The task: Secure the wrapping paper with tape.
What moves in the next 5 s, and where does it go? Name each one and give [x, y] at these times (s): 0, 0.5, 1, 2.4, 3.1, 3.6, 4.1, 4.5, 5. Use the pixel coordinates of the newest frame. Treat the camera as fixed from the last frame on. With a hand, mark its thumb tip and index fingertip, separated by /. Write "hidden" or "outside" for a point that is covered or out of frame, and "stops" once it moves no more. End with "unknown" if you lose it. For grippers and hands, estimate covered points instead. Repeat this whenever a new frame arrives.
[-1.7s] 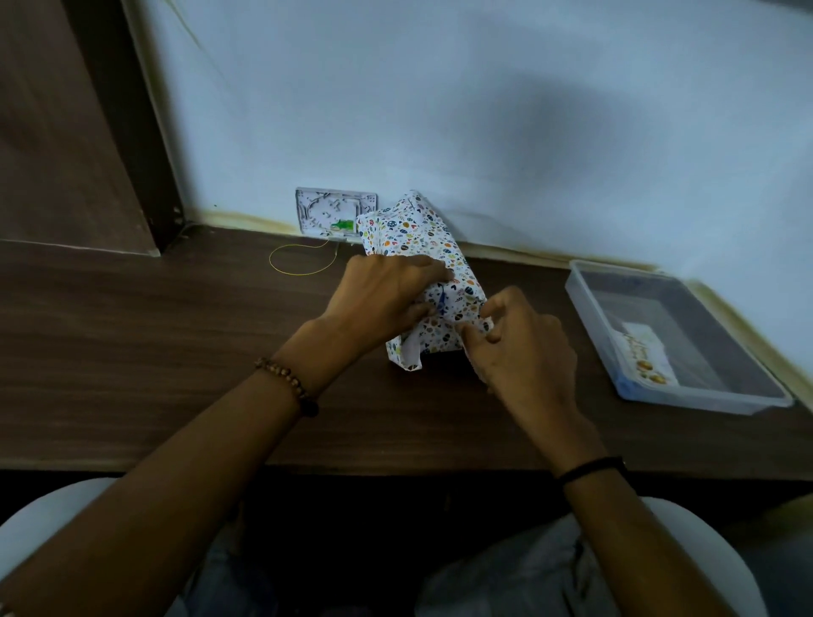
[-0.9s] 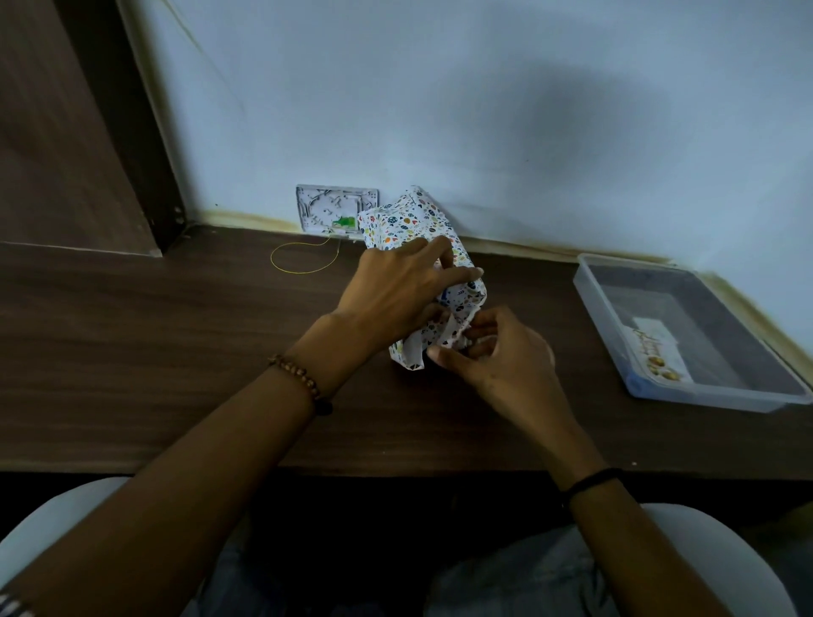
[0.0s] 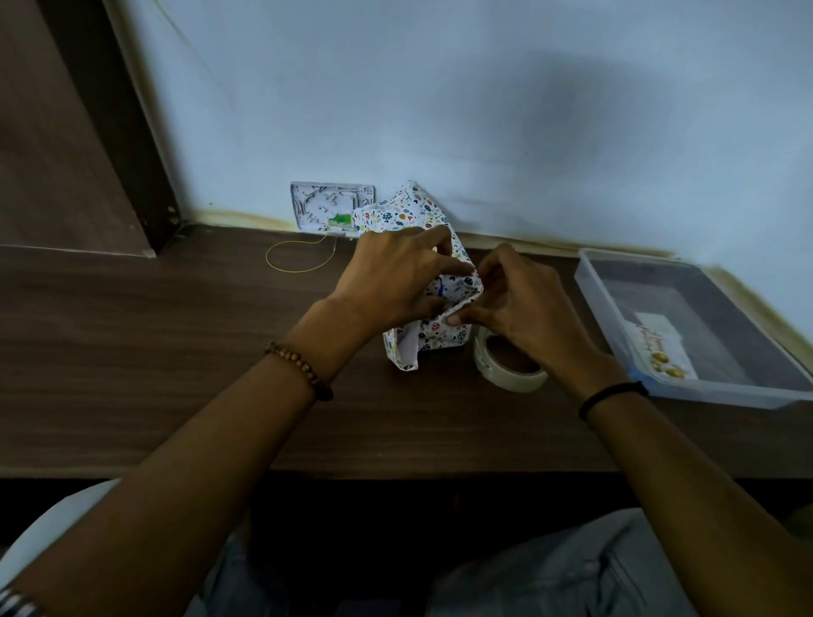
left hand: [456, 294]/[478, 252] [440, 277]/[455, 263] [446, 337]/[366, 259] [409, 354]/[398, 348] [418, 331]/[394, 268] [418, 325]/[424, 243] [421, 324]/[429, 253] [422, 318]/[432, 246] [426, 318]/[432, 248]
right hand: [446, 322]/[477, 275] [434, 313]/[460, 257] [426, 317]/[454, 258] [410, 324]/[429, 269] [414, 318]/[429, 267] [418, 317]/[423, 266] [476, 323]/[474, 268] [545, 326]/[528, 314] [507, 320]/[500, 297]

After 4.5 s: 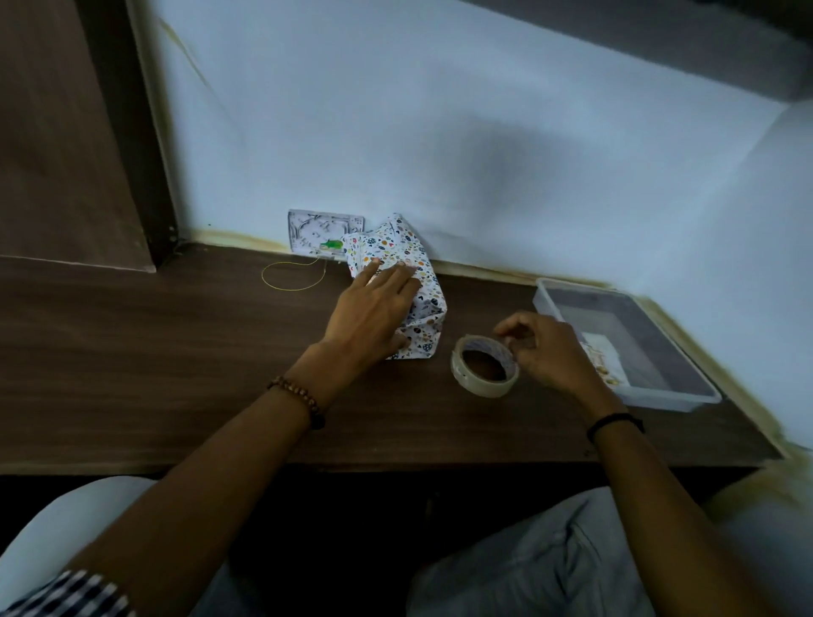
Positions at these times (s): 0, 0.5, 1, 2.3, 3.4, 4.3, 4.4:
left hand: [408, 333]/[419, 272] [412, 333]/[419, 274] [413, 332]/[418, 271] [407, 337]/[415, 282] [404, 332]/[411, 286] stops
right hand: [510, 342]/[496, 331] [478, 336]/[472, 317] [440, 362]/[452, 351] [434, 347]/[436, 347] [409, 344]/[410, 334] [413, 333]/[427, 331] [411, 330]/[434, 328]

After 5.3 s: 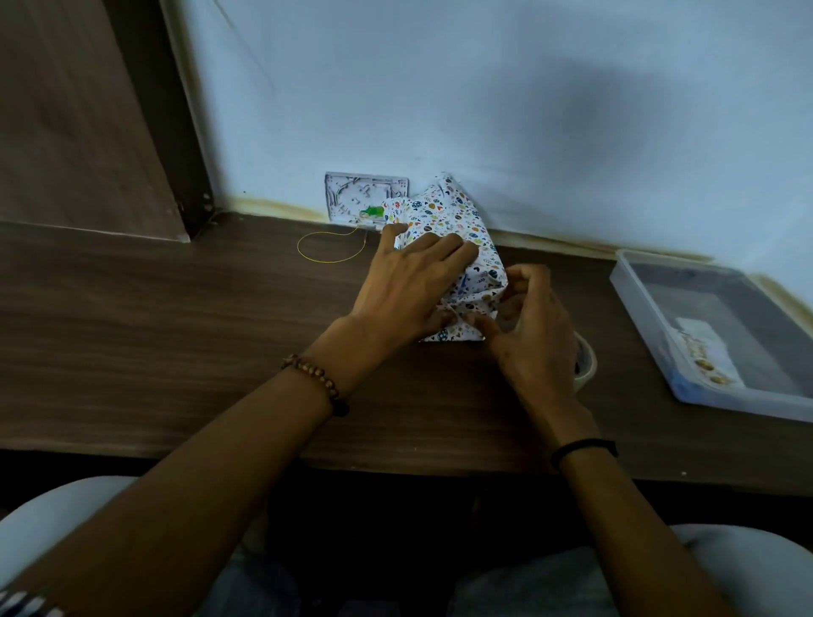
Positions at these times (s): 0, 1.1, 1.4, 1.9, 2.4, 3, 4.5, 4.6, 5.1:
box in patterned wrapping paper: [448, 258] [447, 258] [447, 259] [447, 259] [449, 258] [447, 259] [477, 260] [483, 261] [467, 269]
left hand: [455, 319]/[466, 258] [459, 321]/[467, 255] [452, 322]/[471, 246] [448, 320]/[469, 247] [455, 327]/[474, 237] [447, 328]/[451, 230] [454, 316]/[434, 209] [464, 315]/[448, 206] [479, 330]/[435, 240]
right hand: [464, 313]/[506, 273] [478, 310]/[490, 283] [483, 322]/[506, 281] [475, 340]/[490, 290] [488, 292]/[490, 272] [457, 327]/[493, 260] [497, 320]/[511, 234] [494, 320]/[509, 233] [463, 349]/[462, 249]

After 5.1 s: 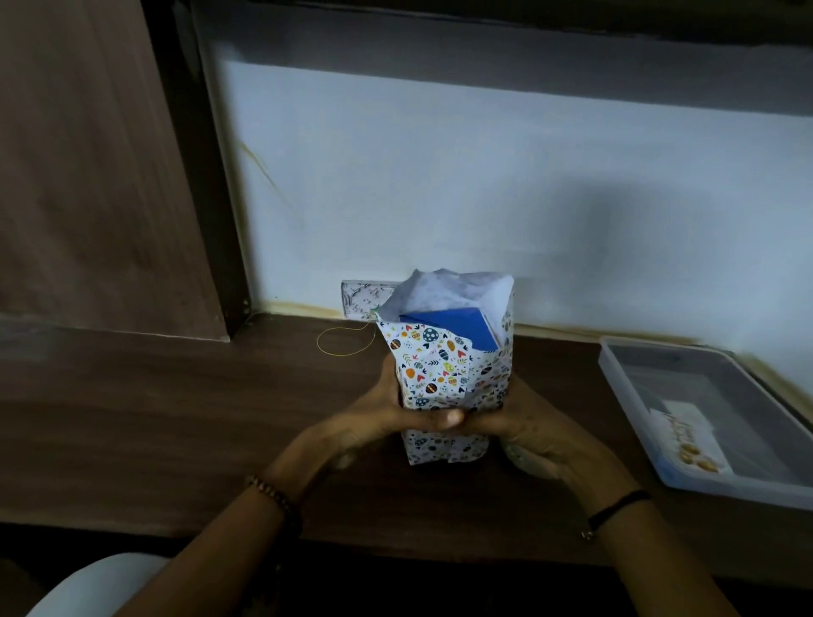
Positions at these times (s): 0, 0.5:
box in patterned wrapping paper: [448, 369] [452, 337]
left hand: [457, 422]/[425, 342] [397, 355]/[424, 317]
right hand: [445, 439]/[445, 351] [501, 347]/[457, 318]

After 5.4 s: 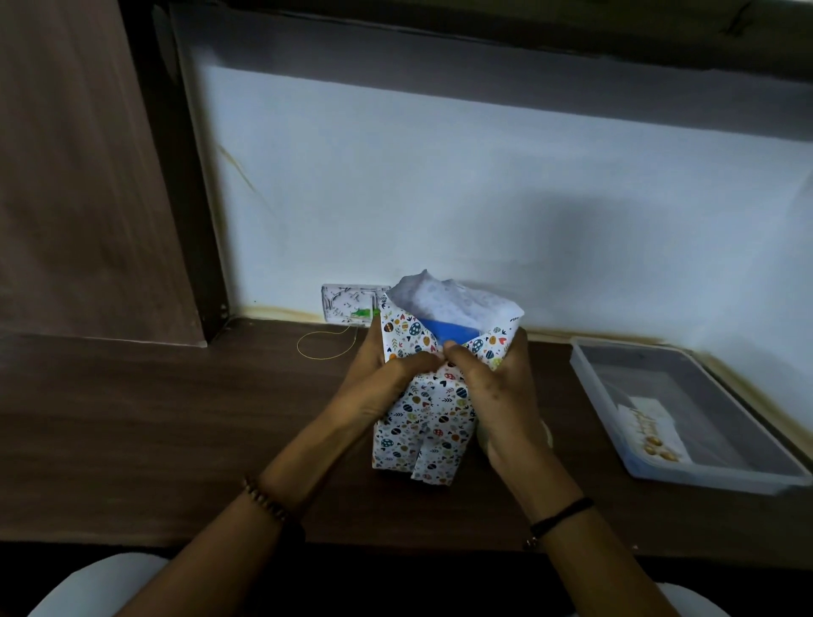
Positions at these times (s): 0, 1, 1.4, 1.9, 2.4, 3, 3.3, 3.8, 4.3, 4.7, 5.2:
box in patterned wrapping paper: [438, 379] [426, 389] [422, 390] [422, 389] [427, 391] [427, 392] [425, 394] [428, 391] stops
roll of clear tape: hidden [509, 442] [509, 442] [509, 442] [509, 442] [509, 442] [509, 442] [512, 439] [504, 422] [506, 423] [505, 406]
left hand: [443, 360]/[423, 318] [447, 357]/[404, 307] [437, 361]/[402, 317] [429, 345]/[394, 317] [426, 342]/[392, 311] [427, 339]/[373, 309] [425, 335]/[372, 310] [426, 336]/[370, 306] stops
right hand: [448, 341]/[478, 330] [441, 327]/[422, 313] [434, 346]/[424, 328] [411, 392]/[417, 332] [421, 390]/[417, 334] [525, 354]/[516, 342] [522, 395]/[518, 389] [498, 410]/[485, 406] [506, 398]/[500, 379] [506, 388]/[503, 378] [516, 371]/[515, 364]

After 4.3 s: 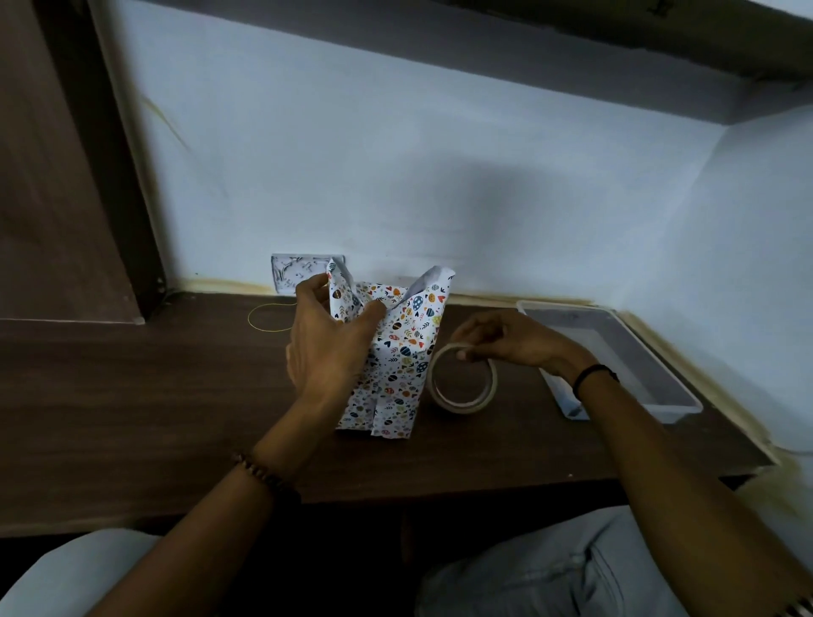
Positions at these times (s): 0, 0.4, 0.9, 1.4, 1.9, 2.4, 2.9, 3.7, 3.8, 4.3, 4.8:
roll of clear tape: [461, 378] [463, 378] [462, 364] [472, 353] [467, 368] [449, 392] stops
small strip of clear tape: hidden hidden hidden hidden hidden [454, 334] [469, 268] hidden hidden hidden hidden
left hand: [382, 299]/[327, 272] [382, 298]/[327, 272] [382, 298]/[325, 272] [382, 299]/[327, 272] [380, 298]/[327, 275] [379, 298]/[325, 274] [382, 298]/[335, 283] [379, 295]/[339, 282] [378, 295]/[340, 281] [376, 300]/[348, 288] [373, 298]/[351, 291]
right hand: [461, 357]/[455, 341] [462, 347]/[458, 339] [470, 332]/[469, 326] [457, 342]/[461, 341] [458, 348]/[461, 349] [461, 330]/[455, 330] [479, 258]/[474, 259] [381, 299]/[383, 298] [379, 297]/[380, 295] [378, 309]/[376, 316] [384, 300]/[379, 307]

